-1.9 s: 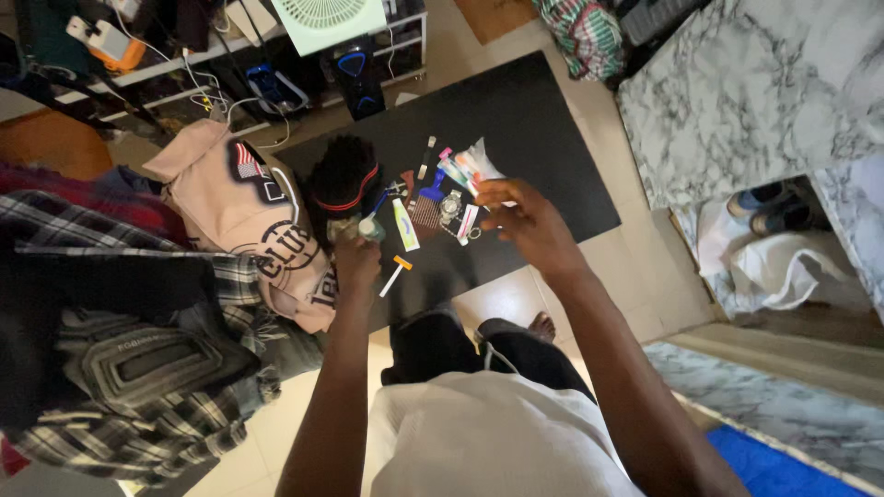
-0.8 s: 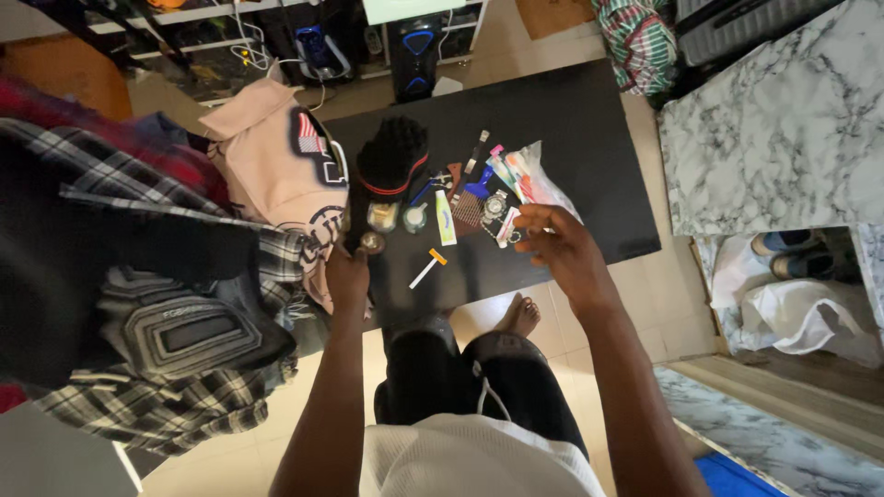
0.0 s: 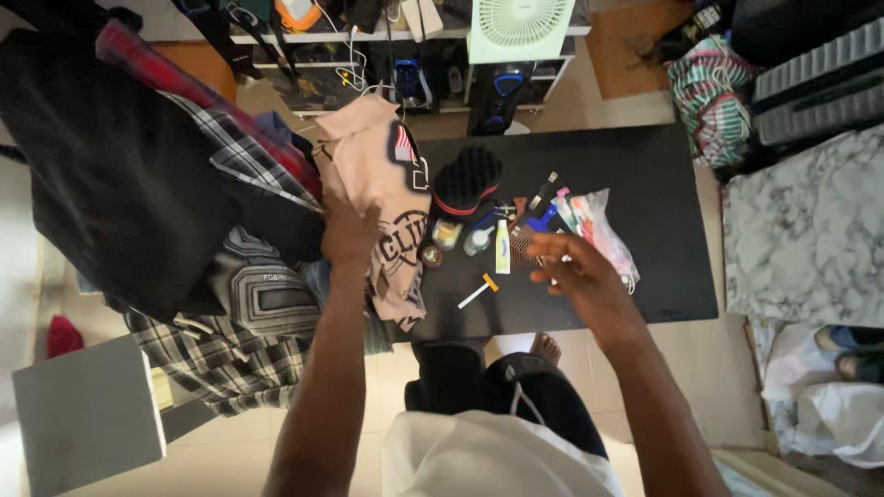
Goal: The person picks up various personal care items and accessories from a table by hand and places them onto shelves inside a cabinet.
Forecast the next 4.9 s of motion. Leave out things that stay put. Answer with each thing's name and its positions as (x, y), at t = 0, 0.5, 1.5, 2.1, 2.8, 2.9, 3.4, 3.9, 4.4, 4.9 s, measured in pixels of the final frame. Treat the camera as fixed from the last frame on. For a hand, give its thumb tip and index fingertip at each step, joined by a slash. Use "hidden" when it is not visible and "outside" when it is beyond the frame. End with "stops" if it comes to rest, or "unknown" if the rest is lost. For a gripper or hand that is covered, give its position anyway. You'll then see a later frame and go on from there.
pink printed shirt: (376, 207) (282, 155) (137, 212) (137, 212) (137, 212) (137, 212) (137, 212) (137, 212) hidden hidden
brown paper bag of toiletries: hidden (374, 169) (374, 169) (374, 155) (407, 173) (406, 175) (426, 193) (505, 283) (684, 453) outside
left hand: (373, 206)/(326, 194) (164, 137)/(167, 100) (267, 205)/(264, 192) (317, 135)/(322, 134) (368, 113)/(391, 128) (365, 109)/(393, 124) (342, 120)/(352, 109) (450, 199)/(481, 178) (664, 403)/(678, 420) outside
right hand: (548, 259)/(539, 243) (489, 251)/(476, 233) (427, 214)/(427, 200) (427, 166)/(420, 167) (431, 148)/(411, 156) (431, 144)/(412, 150) (459, 152)/(436, 153) (558, 285)/(563, 252) outside outside

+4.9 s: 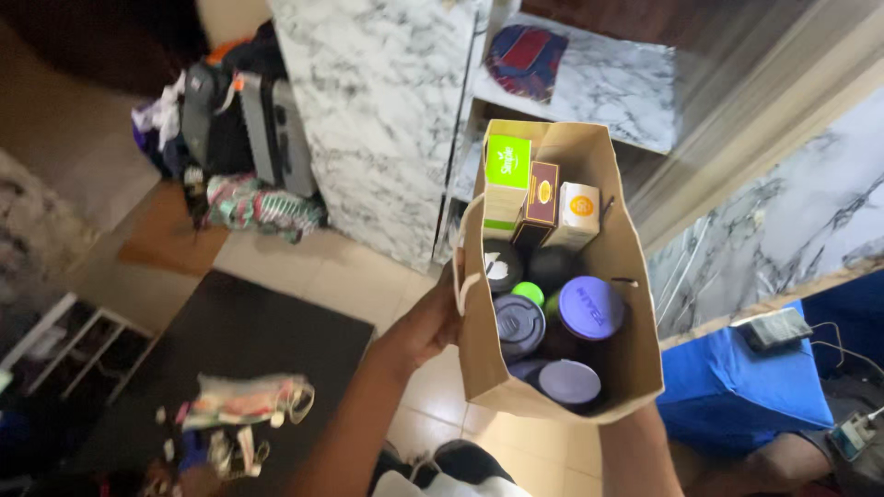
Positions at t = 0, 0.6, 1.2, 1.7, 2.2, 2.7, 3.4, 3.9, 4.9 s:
brown paper bag of toiletries: (555, 273) (583, 198) (531, 50) (537, 42) (565, 31) (586, 28) (600, 29) (629, 3) (638, 31)
left hand: (452, 262)/(476, 264) (521, 201)/(539, 216) (509, 107)/(519, 113) (499, 104)/(519, 111) (528, 75)/(548, 97) (547, 79)/(566, 93) (562, 64)/(578, 82) (603, 73)/(589, 50) (607, 102)/(593, 73)
right hand: (616, 288)/(584, 268) (627, 230)/(610, 218) (572, 114)/(585, 114) (519, 125)/(563, 105) (539, 114)/(582, 103) (558, 98)/(599, 92) (573, 99)/(602, 84) (597, 98)/(621, 83) (621, 75)/(640, 66)

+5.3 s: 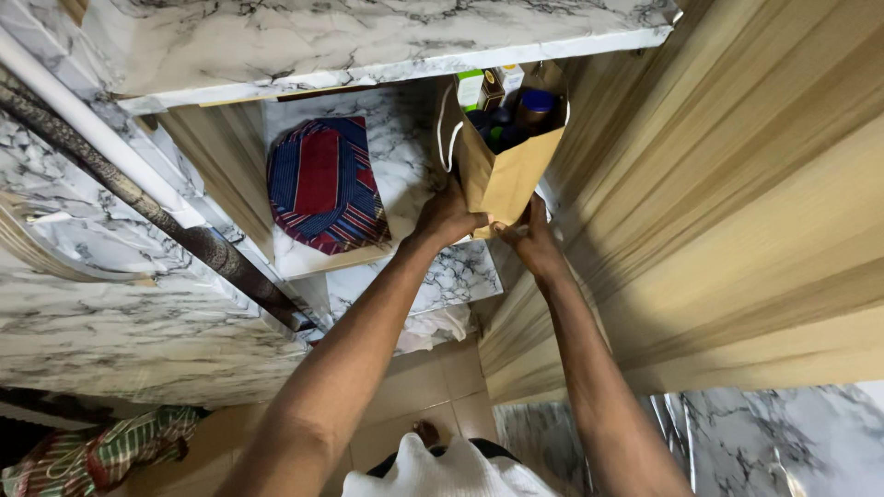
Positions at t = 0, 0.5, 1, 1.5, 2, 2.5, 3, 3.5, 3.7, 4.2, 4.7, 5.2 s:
brown paper bag of toiletries: (504, 149) (508, 141) (511, 169) (528, 210) (548, 294) (747, 230) outside outside outside outside outside outside
left hand: (490, 219)/(458, 172) (490, 223)/(467, 173) (471, 262)/(460, 209) (458, 244)/(453, 244) (459, 318)/(457, 292) (425, 300)/(420, 207) outside outside (176, 7)/outside outside outside outside
right hand: (495, 226)/(519, 189) (492, 221)/(521, 182) (518, 253)/(527, 218) (546, 256)/(533, 248) (571, 360)/(556, 348) (643, 344)/(604, 308) outside outside outside outside outside outside

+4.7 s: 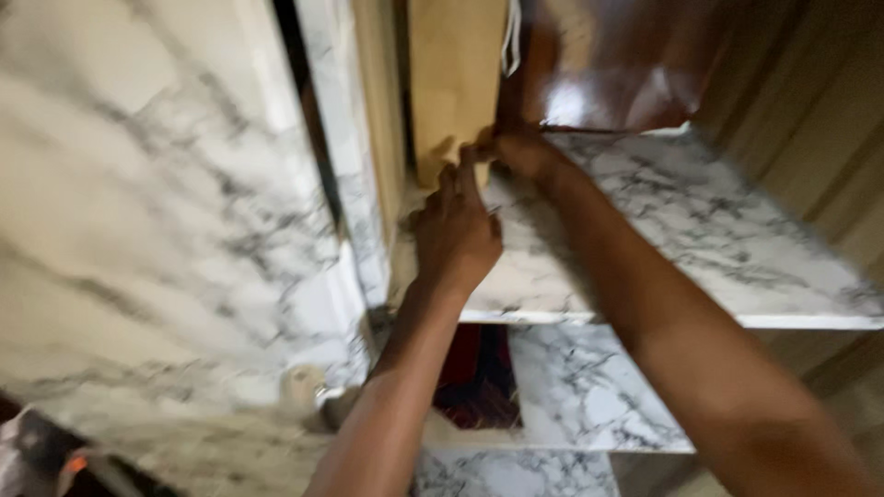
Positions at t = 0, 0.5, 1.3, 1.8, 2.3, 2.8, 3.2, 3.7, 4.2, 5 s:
brown paper bag of toiletries: (456, 86) (460, 54) stops
left hand: (497, 220)/(460, 147) (508, 206)/(488, 147) outside unknown
right hand: (473, 155)/(476, 128) (480, 197)/(497, 173) outside unknown

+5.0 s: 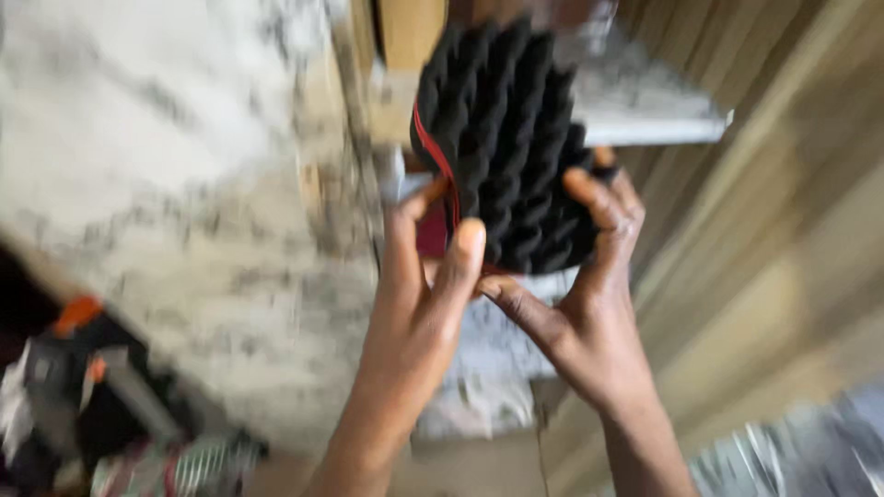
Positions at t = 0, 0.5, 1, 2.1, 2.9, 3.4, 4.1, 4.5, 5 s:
black and red hair sponge: (504, 149) outside outside outside hidden hidden hidden hidden hidden
left hand: (472, 231)/(452, 184) outside outside outside outside (406, 300)/(370, 282) outside outside outside
right hand: (485, 293)/(579, 181) outside outside outside outside unknown

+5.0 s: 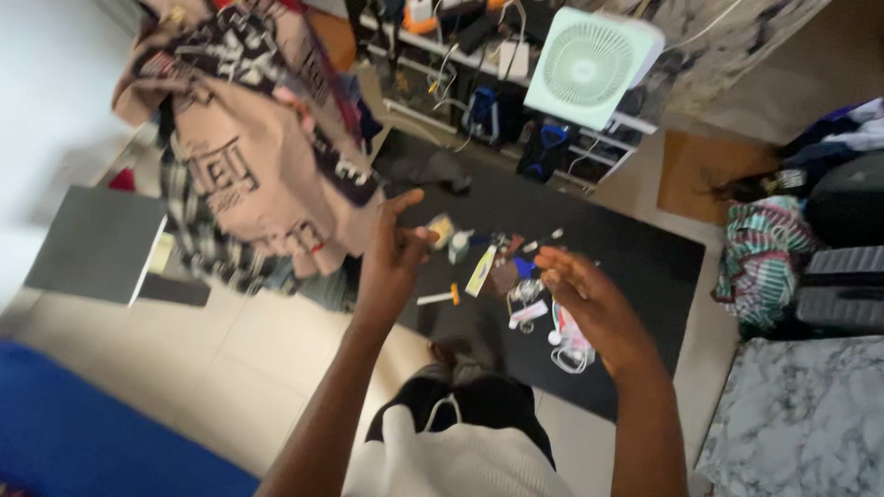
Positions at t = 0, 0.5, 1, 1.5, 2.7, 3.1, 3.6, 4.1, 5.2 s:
small jar with brown lid: (398, 229) (398, 229) (398, 229) (400, 204) (812, 487) outside outside hidden hidden
small jar with black lid: hidden hidden hidden (375, 197) (776, 397) outside hidden hidden outside
left hand: (421, 231)/(412, 194) (424, 190)/(427, 165) (397, 220)/(400, 196) (381, 212)/(379, 193) (725, 431)/(776, 372) outside unknown
right hand: (550, 279)/(543, 253) (570, 233)/(567, 217) (427, 248)/(437, 229) (391, 222)/(408, 211) (732, 442)/(788, 481) outside outside outside outside

